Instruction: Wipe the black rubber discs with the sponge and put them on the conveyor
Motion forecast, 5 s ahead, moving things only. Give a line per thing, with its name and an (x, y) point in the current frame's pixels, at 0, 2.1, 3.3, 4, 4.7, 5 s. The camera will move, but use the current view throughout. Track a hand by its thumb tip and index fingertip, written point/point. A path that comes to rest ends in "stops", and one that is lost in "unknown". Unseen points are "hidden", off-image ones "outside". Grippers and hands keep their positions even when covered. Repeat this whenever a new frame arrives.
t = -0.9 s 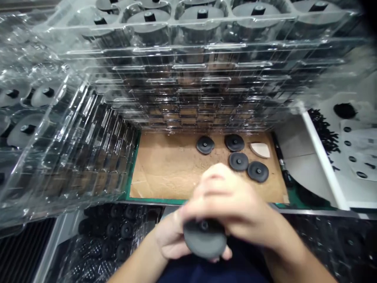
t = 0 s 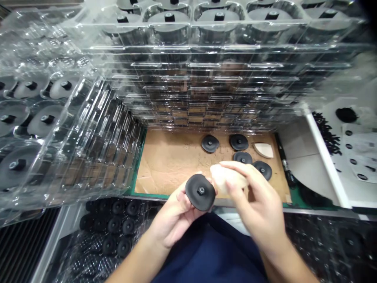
white triangular sponge: (224, 178) (207, 198) hidden (207, 187) (197, 196) (213, 191)
black rubber disc: (200, 192) (202, 222) (188, 202) (179, 208) (187, 205) (183, 193)
left hand: (195, 199)/(203, 178) (194, 241)/(211, 201) (185, 221)/(197, 185) (163, 220)/(187, 184) (178, 223)/(189, 183) (188, 203)/(183, 174)
right hand: (220, 185)/(213, 173) (209, 210)/(186, 208) (192, 223)/(174, 214) (210, 188)/(200, 181) (213, 205)/(189, 198) (213, 188)/(206, 185)

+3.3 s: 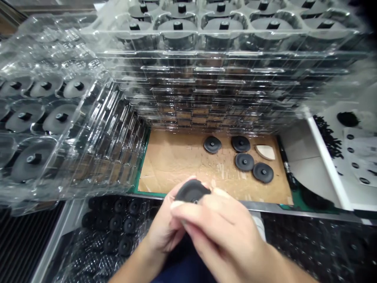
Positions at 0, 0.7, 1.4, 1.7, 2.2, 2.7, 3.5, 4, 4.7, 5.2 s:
white triangular sponge: hidden (211, 184) (202, 191) (216, 189) (187, 209) (210, 206) (218, 182) (208, 192) (187, 216) (210, 195)
black rubber disc: (193, 197) (185, 202) (192, 200) (188, 189) (190, 190) (194, 199) (194, 205) (191, 201) (187, 195) (194, 200)
left hand: (191, 213)/(201, 181) (170, 213)/(191, 180) (184, 216)/(193, 180) (192, 199)/(187, 172) (192, 200)/(192, 173) (187, 214)/(199, 183) (190, 218)/(202, 185) unknown
right hand: (198, 215)/(180, 207) (213, 185)/(203, 179) (217, 200)/(195, 193) (216, 185)/(209, 183) (196, 212)/(180, 201) (220, 208)/(205, 199) (218, 187)/(209, 181) (207, 214)/(189, 215) (192, 215)/(177, 207) (220, 201)/(205, 188)

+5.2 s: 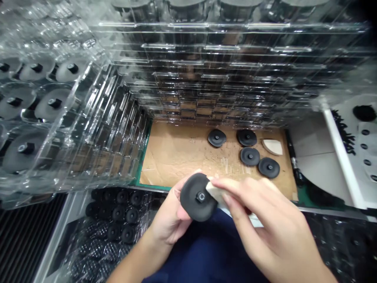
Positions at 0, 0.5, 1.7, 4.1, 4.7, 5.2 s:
white triangular sponge: (216, 192) hidden (198, 166) stops
black rubber disc: (200, 197) (195, 212) (161, 202) hidden hidden hidden
left hand: (193, 214)/(202, 178) (185, 211)/(206, 184) (179, 226)/(128, 173) unknown
right hand: (227, 198)/(211, 185) (201, 194)/(178, 198) (191, 200)/(182, 197) unknown

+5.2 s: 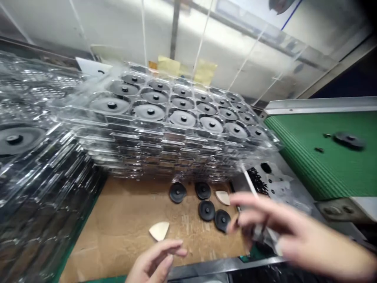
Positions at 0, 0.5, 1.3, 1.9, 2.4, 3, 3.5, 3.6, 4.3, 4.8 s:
white triangular sponge: (159, 230) (159, 230) (146, 251) (112, 277) outside (156, 282) (181, 238) (181, 238) (151, 261) (173, 278)
black rubber disc: (252, 233) outside (103, 266) outside outside (144, 278) (143, 250) (144, 250) (161, 282) (160, 268)
right hand: (258, 232)/(227, 197) outside (149, 250)/(147, 242) outside outside (167, 282)/(152, 276) (179, 254)/(180, 235) (177, 257)/(179, 235) (161, 271)/(148, 267) (184, 272)/(171, 272)

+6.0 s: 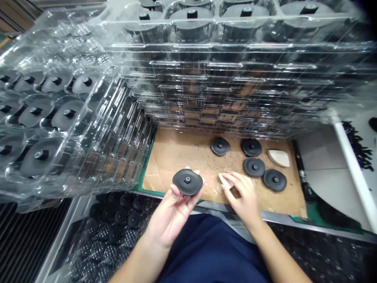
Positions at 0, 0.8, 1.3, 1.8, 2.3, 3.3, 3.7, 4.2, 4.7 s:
white triangular sponge: (226, 181) (221, 194) (217, 194) (215, 184) (209, 181) (228, 189) (201, 191) (197, 187) (229, 180)
black rubber disc: (187, 182) (199, 196) (194, 191) (190, 187) (188, 185) (191, 178) (192, 181) (192, 178) (201, 183)
left hand: (177, 178)/(182, 168) (193, 198)/(204, 178) (190, 199)/(195, 171) (197, 201)/(182, 168) (196, 201)/(177, 170) (190, 183)/(185, 165) (192, 184)/(188, 166) (196, 182)/(191, 162) (200, 188)/(199, 168)
right hand: (224, 185)/(222, 176) (226, 202)/(205, 193) (226, 201)/(206, 189) (219, 205)/(201, 192) (211, 207)/(195, 192) (225, 182)/(219, 183) (205, 195)/(193, 195) (211, 189)/(198, 187) (226, 182)/(218, 173)

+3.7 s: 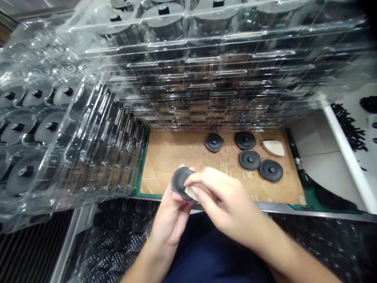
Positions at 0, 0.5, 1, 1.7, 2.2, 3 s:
white triangular sponge: (192, 193) (187, 189) (220, 178) (215, 194) (219, 184) (224, 172)
black rubber disc: (185, 183) (184, 180) (194, 184) (199, 195) (201, 215) (197, 191)
left hand: (184, 186)/(181, 168) (188, 184)/(183, 164) (192, 190)/(192, 169) (194, 203)/(197, 177) (201, 206)/(205, 191) (192, 201)/(196, 179)
right hand: (196, 197)/(184, 197) (201, 190)/(188, 189) (217, 181)/(208, 173) (218, 191)/(207, 190) (200, 194)/(181, 204) (220, 176)/(214, 166)

